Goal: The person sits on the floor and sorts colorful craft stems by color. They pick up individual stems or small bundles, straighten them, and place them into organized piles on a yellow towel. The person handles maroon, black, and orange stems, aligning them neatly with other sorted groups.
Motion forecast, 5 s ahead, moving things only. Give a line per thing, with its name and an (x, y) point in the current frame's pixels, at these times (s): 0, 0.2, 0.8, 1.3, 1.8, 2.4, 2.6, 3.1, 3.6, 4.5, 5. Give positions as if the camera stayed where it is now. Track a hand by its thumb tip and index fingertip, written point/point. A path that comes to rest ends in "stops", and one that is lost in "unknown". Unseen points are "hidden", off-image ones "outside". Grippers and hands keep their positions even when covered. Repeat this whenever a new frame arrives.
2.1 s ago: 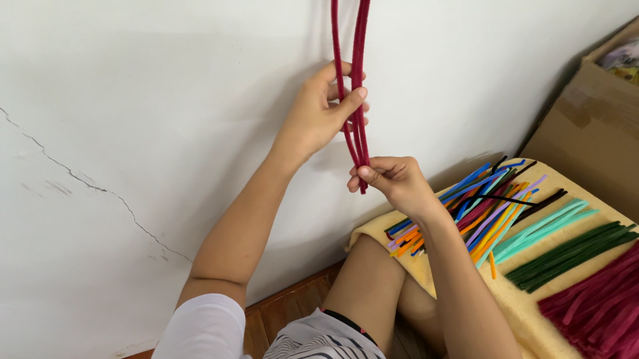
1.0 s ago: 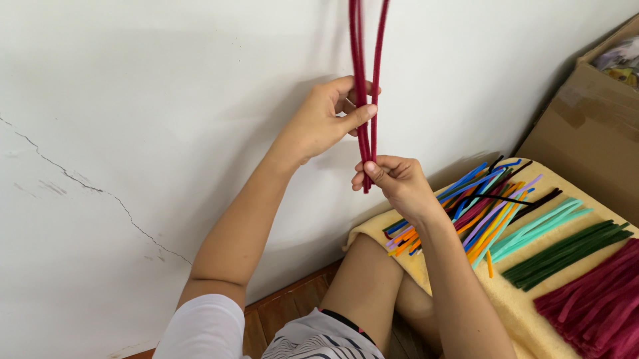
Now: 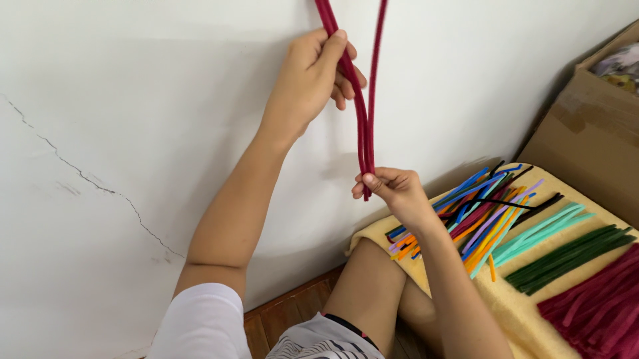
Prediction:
small bundle of maroon craft stems: (361, 92) (364, 93) (375, 89) (367, 89) (367, 91) (362, 96) (361, 99) (370, 98) (370, 100) (367, 101) (374, 101)
left hand: (341, 29)/(351, 59) (344, 27)/(357, 57) (388, 106)/(372, 100) (374, 58)/(372, 97) (365, 29)/(369, 74) (357, 24)/(363, 69) (358, 22)/(363, 66) (354, 59)/(363, 48) (373, 91)/(386, 80) (357, 52)/(366, 84) (352, 70)/(352, 76)
right hand: (365, 175)/(356, 182) (364, 177)/(356, 184) (369, 176)/(360, 182) (370, 181)/(362, 186) (370, 185)/(362, 191) (367, 188)/(359, 194) stops

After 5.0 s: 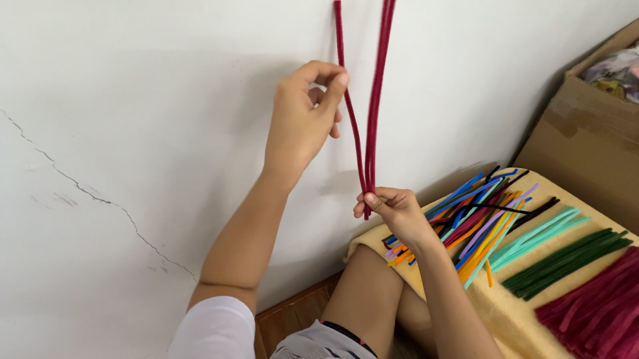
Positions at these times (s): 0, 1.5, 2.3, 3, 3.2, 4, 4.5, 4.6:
small bundle of maroon craft stems: (369, 107) (363, 112) (354, 113) (351, 117) (351, 118) (361, 119) (365, 139) (364, 147)
left hand: (346, 78)/(346, 83) (351, 133)/(355, 115) (333, 65)/(334, 96) (322, 61)/(335, 95) (336, 64)/(344, 93) (351, 121)/(356, 115) (373, 143)/(384, 136) (372, 148)/(384, 141)
right hand: (365, 194)/(357, 203) (366, 199)/(358, 207) (360, 202)/(353, 211) (358, 204)/(351, 212) (359, 204)/(352, 213) (362, 206)/(353, 214) (366, 219)/(358, 226) (373, 220)/(359, 227)

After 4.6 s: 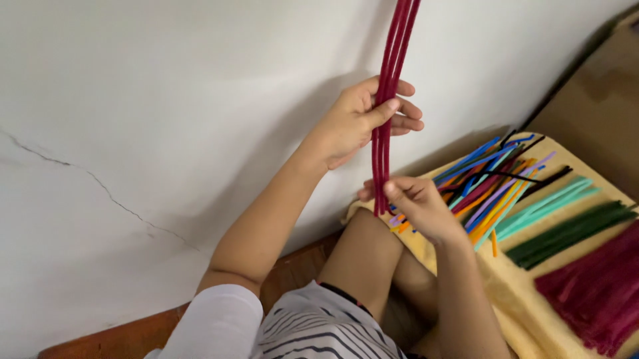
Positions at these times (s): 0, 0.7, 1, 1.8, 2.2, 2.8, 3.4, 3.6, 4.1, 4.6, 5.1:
small bundle of maroon craft stems: (385, 98) (385, 139) (387, 142) (438, 162) (503, 207) (624, 263) (632, 281) (628, 280) (626, 277) (615, 277) hidden
left hand: (396, 100)/(411, 92) (396, 131)/(410, 125) (398, 134)/(413, 127) (445, 170)/(458, 167) (479, 206)/(483, 189) (590, 291)/(589, 274) (565, 286)/(569, 273) (563, 287)/(568, 273) (561, 296)/(571, 274) (553, 281)/(576, 268) (551, 283)/(568, 269)
right hand: (385, 182)/(368, 187) (385, 186)/(380, 183) (387, 189)/(380, 186) (421, 198)/(415, 201) (486, 222)/(482, 225) (606, 263)/(606, 274) (632, 273)/(621, 287) (616, 271)/(614, 285) (614, 271)/(633, 283) (596, 272)/(611, 277) (588, 275)/(607, 269)

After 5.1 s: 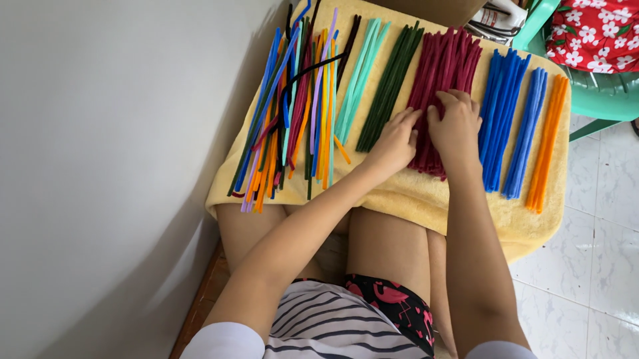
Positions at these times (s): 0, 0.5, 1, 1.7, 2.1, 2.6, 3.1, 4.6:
black craft stem: (293, 80) (293, 80) (293, 80) (258, 86) (179, 129) (119, 142) (162, 123) (150, 131)
left hand: (414, 131)/(418, 111) (360, 135)/(366, 119) (263, 143)/(257, 130) (253, 151)/(248, 138) (232, 179)/(242, 162) (209, 183)/(210, 172) (218, 189)/(217, 172) (209, 169)/(215, 167)
right hand: (431, 108)/(440, 93) (387, 104)/(391, 91) (307, 109)/(307, 104) (264, 74)/(266, 72) (202, 109)/(216, 93) (235, 161)/(230, 169) (243, 197)/(232, 202) (239, 188)/(235, 189)

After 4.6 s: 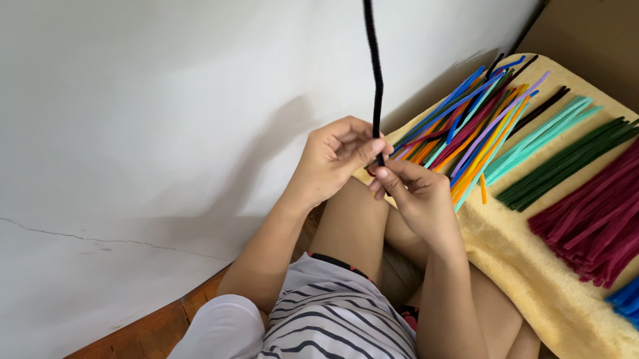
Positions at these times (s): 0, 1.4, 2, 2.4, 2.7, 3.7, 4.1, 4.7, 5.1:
black craft stem: (378, 90) (344, 103) (349, 106) (350, 113) (348, 121) (359, 136) (363, 136) (379, 110) (386, 107)
left hand: (378, 141)/(380, 143) (353, 121)/(359, 106) (358, 122)/(363, 106) (352, 116)/(360, 103) (348, 113)/(357, 100) (349, 98)/(356, 85) (344, 90)/(356, 78) (380, 117)/(396, 114) (384, 108)/(397, 124)
right hand: (379, 170)/(372, 170) (379, 189)/(376, 198) (366, 165)/(364, 164) (367, 174)/(367, 176) (367, 180)/(366, 181) (378, 185)/(375, 187) (380, 185)/(376, 187) (395, 167)/(384, 170) (403, 161)/(388, 170)

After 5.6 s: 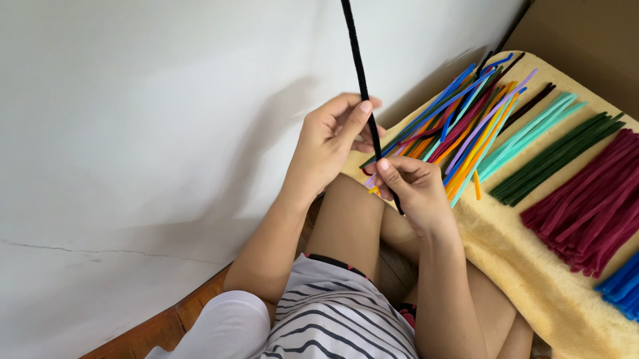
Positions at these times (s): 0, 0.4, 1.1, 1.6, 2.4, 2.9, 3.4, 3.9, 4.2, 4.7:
black craft stem: (365, 101) (361, 90) (377, 89) (383, 94) (403, 52) (398, 74) (396, 72) (401, 67) (395, 84) (489, 89)
left hand: (365, 104)/(378, 108) (364, 90)/(369, 92) (385, 98)/(389, 99) (386, 82)/(390, 84) (398, 15)/(406, 10) (398, 30)/(404, 33) (393, 31)/(397, 33) (396, 42)/(403, 39) (390, 56)/(394, 56) (384, 92)/(394, 68)
right hand: (380, 162)/(369, 168) (390, 153)/(399, 137) (404, 158)/(401, 144) (414, 164)/(412, 152) (388, 138)/(390, 131) (393, 118)/(398, 112) (396, 113)/(401, 110) (401, 112)/(405, 103) (389, 112)/(392, 106) (481, 97)/(483, 91)

